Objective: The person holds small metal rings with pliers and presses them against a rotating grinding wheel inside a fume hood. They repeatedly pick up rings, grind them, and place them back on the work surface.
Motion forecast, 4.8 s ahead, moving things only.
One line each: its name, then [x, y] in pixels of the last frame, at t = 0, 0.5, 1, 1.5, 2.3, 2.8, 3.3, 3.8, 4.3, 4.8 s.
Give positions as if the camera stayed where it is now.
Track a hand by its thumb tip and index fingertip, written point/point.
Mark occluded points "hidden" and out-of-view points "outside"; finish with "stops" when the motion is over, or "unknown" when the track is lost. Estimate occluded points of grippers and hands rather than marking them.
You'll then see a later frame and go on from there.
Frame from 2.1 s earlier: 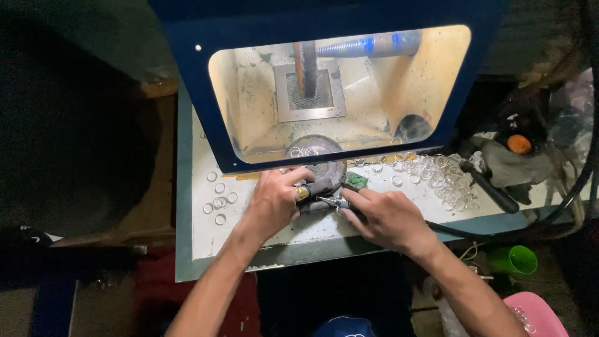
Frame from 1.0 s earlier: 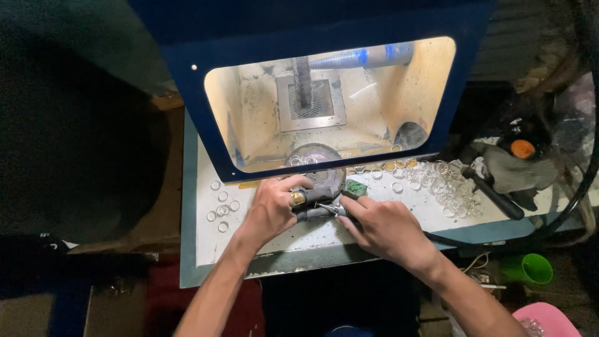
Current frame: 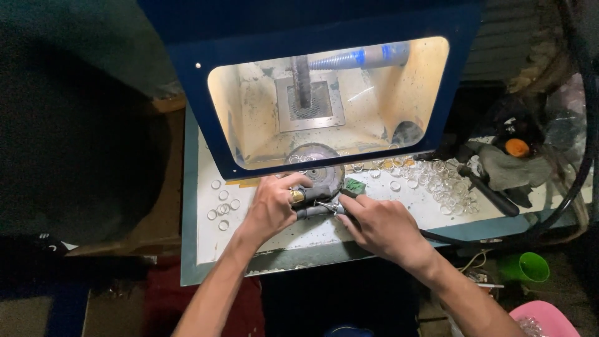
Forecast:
rotary polishing handpiece with black cable: [345, 211] [346, 210] [345, 211] [346, 210] [345, 210] [345, 210] [346, 210] [346, 212] [369, 206] [367, 206]
left hand: [293, 204]/[301, 207] [291, 206]/[301, 207] [297, 205]/[306, 206] [293, 205]/[303, 207] [294, 205]/[301, 206] [297, 206]/[303, 206] [296, 206]/[303, 206] [308, 207]/[306, 204] [301, 200]/[306, 202] [298, 200]/[302, 201]
right hand: [344, 218]/[339, 198] [343, 217]/[340, 199] [344, 219]/[338, 198] [343, 217]/[339, 199] [344, 217]/[339, 199] [343, 219]/[341, 200] [343, 217]/[340, 198] [344, 219]/[340, 200] [361, 211]/[366, 196] [360, 213]/[365, 198]

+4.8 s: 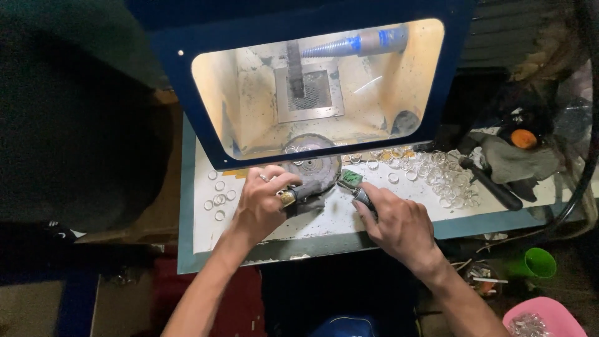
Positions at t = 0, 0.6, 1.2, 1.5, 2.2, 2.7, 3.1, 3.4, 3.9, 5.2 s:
rotary polishing handpiece with black cable: [363, 198] [359, 189] [341, 180] [335, 181] [324, 170] [308, 163] [305, 165] [311, 169] [322, 169] [320, 182]
small silver ring: hidden hidden [240, 209] [229, 195] stops
left hand: [293, 191]/[297, 192] [223, 217]/[229, 195] [236, 228]/[202, 202] [235, 232]/[217, 210] [274, 246]/[243, 231] [287, 248]/[273, 233] [287, 246]/[277, 229] [289, 245]/[275, 231] [282, 243]/[271, 235] [304, 217]/[299, 209]
right hand: [355, 204]/[362, 189] [353, 194]/[359, 173] [335, 189]/[339, 167] [330, 188]/[334, 166] [313, 177]/[318, 142] [314, 151]/[297, 128] [312, 155]/[294, 136] [308, 175]/[317, 169] [314, 177]/[323, 170] [310, 197]/[316, 138]

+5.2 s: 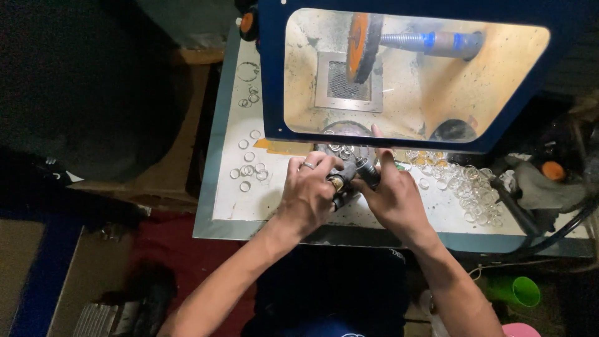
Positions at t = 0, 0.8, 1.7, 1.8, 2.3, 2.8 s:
rotary polishing handpiece with black cable: [368, 172] [374, 172] [376, 181] [389, 186] [414, 194] [412, 193]
small silver ring: hidden [348, 178] [362, 180] [364, 178] stops
left hand: [332, 205]/[330, 196] [318, 190]/[306, 199] [332, 190]/[333, 188] [340, 189]/[336, 188] stops
right hand: [354, 185]/[374, 127] [364, 183]/[378, 147] [358, 184]/[384, 157] [376, 186]/[395, 154] [409, 194]/[411, 183] [404, 192]/[410, 181]

